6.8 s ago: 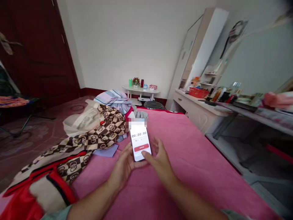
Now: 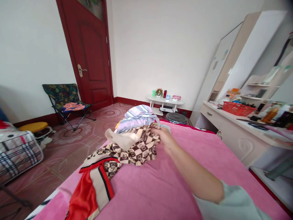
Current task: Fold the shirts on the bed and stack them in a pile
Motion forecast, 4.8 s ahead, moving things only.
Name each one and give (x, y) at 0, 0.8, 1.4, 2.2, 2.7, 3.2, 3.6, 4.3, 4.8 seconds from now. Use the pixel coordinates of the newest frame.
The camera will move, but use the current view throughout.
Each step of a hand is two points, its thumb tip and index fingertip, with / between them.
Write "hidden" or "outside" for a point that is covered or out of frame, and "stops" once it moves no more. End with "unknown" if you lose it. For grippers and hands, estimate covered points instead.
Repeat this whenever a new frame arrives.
brown checkered and red shirt: (117, 156) (148, 178) (182, 202) (185, 188) (187, 180) (186, 171) (192, 185) (182, 197) (178, 189)
right hand: (152, 128)/(151, 130) (206, 151)/(196, 144) (217, 168)/(219, 175) unknown

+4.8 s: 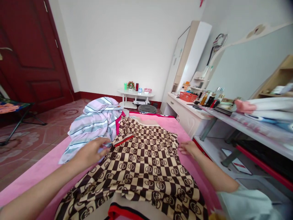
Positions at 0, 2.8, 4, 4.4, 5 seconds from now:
brown checkered and red shirt: (140, 168) (132, 171) (145, 169) (149, 167) (151, 173)
left hand: (108, 148)/(111, 142) (73, 195)/(72, 191) (127, 172)/(126, 169) (148, 182)/(147, 174) outside/(133, 215)
right hand: (178, 143)/(180, 144) (129, 157)/(127, 151) (149, 113)/(149, 114) (150, 127)/(151, 124) outside

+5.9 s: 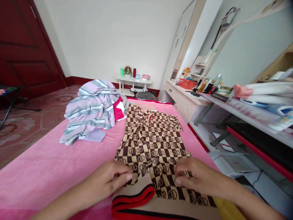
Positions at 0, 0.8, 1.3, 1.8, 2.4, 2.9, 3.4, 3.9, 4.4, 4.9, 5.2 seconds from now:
brown checkered and red shirt: (151, 156) (153, 148) (155, 150) (154, 148) (149, 154) (149, 154) (144, 148) (144, 143) (143, 148) (143, 151) (143, 152)
left hand: (132, 176)/(134, 182) (147, 124)/(147, 126) (149, 136)/(150, 128) (148, 134)/(150, 127) (148, 123)/(147, 118) (151, 114)/(148, 113) (142, 114)/(141, 109) (146, 139)/(149, 131) (146, 139)/(150, 131) (115, 163)/(128, 159) (118, 182)/(133, 177)

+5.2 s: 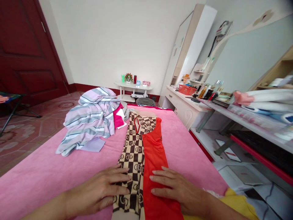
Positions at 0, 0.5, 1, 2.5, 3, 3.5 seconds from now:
brown checkered and red shirt: (143, 164) (144, 150) (142, 138) (169, 129) (171, 106) (168, 114)
left hand: (116, 200)/(132, 194) (125, 160)/(130, 168) (133, 125)/(130, 120) (121, 127)/(124, 128) stops
right hand: (168, 207)/(152, 195) (160, 158)/(153, 163) (153, 125)/(151, 123) (183, 115)/(183, 114) (186, 97)/(188, 94) (174, 118)/(175, 118)

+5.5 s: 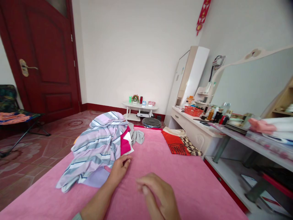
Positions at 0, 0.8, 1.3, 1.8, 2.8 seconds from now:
lavender and grey striped shirt: (98, 145) (104, 146) (104, 148) (114, 173) (136, 187)
left hand: (130, 160)/(133, 158) (112, 127)/(110, 115) (109, 131)/(104, 132) (141, 159)/(145, 154) (159, 194)/(160, 209)
right hand: (142, 194)/(134, 182) (144, 191)/(138, 185) (145, 188)/(138, 185) unknown

